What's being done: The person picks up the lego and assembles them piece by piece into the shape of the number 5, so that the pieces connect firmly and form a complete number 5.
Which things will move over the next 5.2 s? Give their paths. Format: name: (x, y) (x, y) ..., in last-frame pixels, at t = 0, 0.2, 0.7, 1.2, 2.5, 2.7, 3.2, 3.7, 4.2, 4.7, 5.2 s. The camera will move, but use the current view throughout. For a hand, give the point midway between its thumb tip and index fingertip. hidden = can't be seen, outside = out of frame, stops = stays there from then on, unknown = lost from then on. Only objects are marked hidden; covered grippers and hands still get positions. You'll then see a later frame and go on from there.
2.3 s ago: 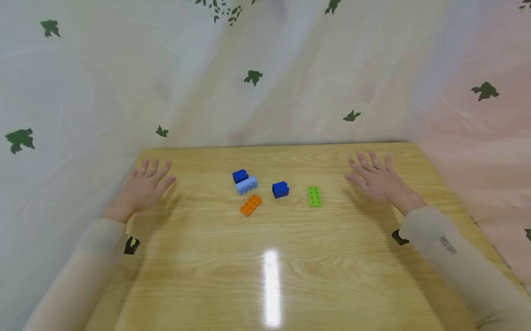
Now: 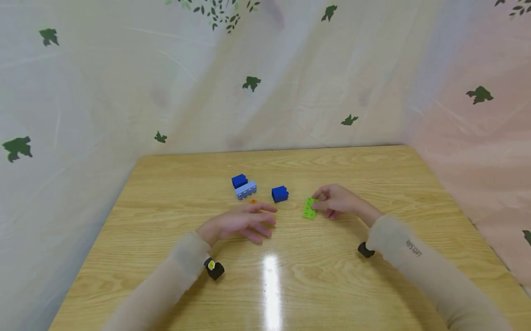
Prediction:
lime green lego plate: (310, 209) (306, 214) (298, 218) (290, 226) (282, 216) stops
right hand: (313, 203) (311, 207) (304, 207) (291, 216) (289, 211) (291, 212) (288, 213) (290, 211) (294, 185) (283, 191) (282, 194)

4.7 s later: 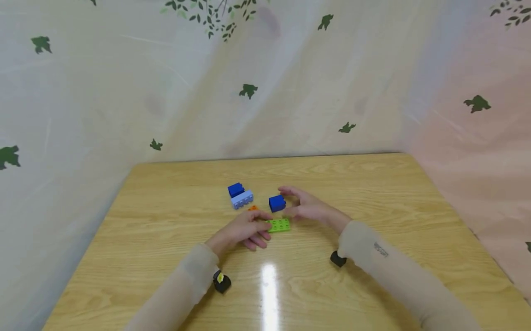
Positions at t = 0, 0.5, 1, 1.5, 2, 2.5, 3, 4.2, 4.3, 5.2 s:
dark blue square lego brick: (277, 203) (277, 203) (276, 205) (282, 205) (289, 213) (290, 217) (286, 216) stops
right hand: (281, 199) (279, 202) (278, 204) (285, 203) (290, 209) (290, 213) (289, 212) (286, 216) stops

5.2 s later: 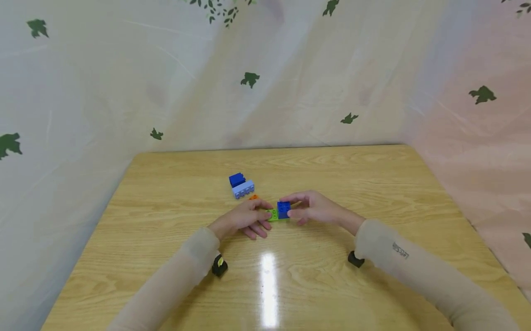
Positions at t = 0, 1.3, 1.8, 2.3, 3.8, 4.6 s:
light blue long lego brick: (243, 189) (243, 189) (243, 189) (243, 189) (243, 190) (257, 188)
left hand: (273, 212) (271, 209) (244, 186) (239, 187) (240, 191) (252, 186)

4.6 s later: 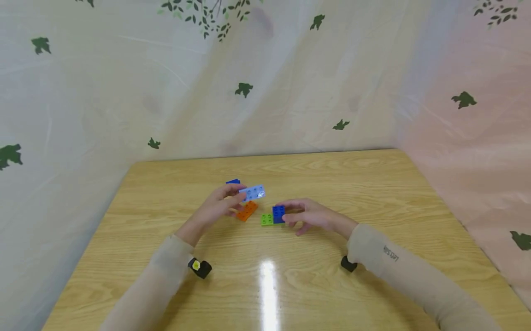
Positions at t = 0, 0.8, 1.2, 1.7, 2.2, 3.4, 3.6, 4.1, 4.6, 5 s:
light blue long lego brick: (252, 193) (272, 206) stops
left hand: (247, 191) (266, 201) stops

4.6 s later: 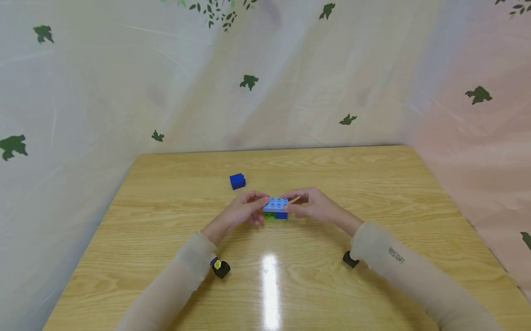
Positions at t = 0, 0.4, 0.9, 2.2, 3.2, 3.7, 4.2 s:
left hand: (270, 199) (270, 199) (266, 196) (239, 179) (238, 176) (235, 178) (236, 180)

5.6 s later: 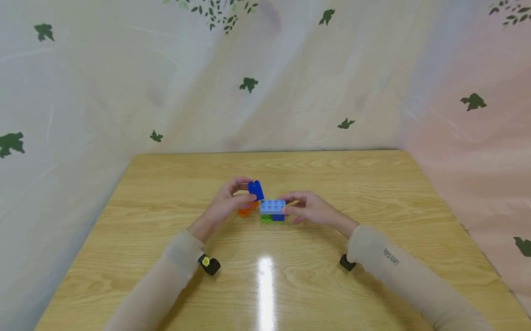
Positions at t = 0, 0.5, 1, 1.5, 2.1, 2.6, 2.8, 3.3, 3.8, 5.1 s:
dark blue square lego brick: (256, 190) (262, 196) (264, 199) (265, 199) stops
left hand: (255, 189) (262, 194) (264, 198) (266, 198) (266, 198) (268, 199) (268, 200) (269, 201) stops

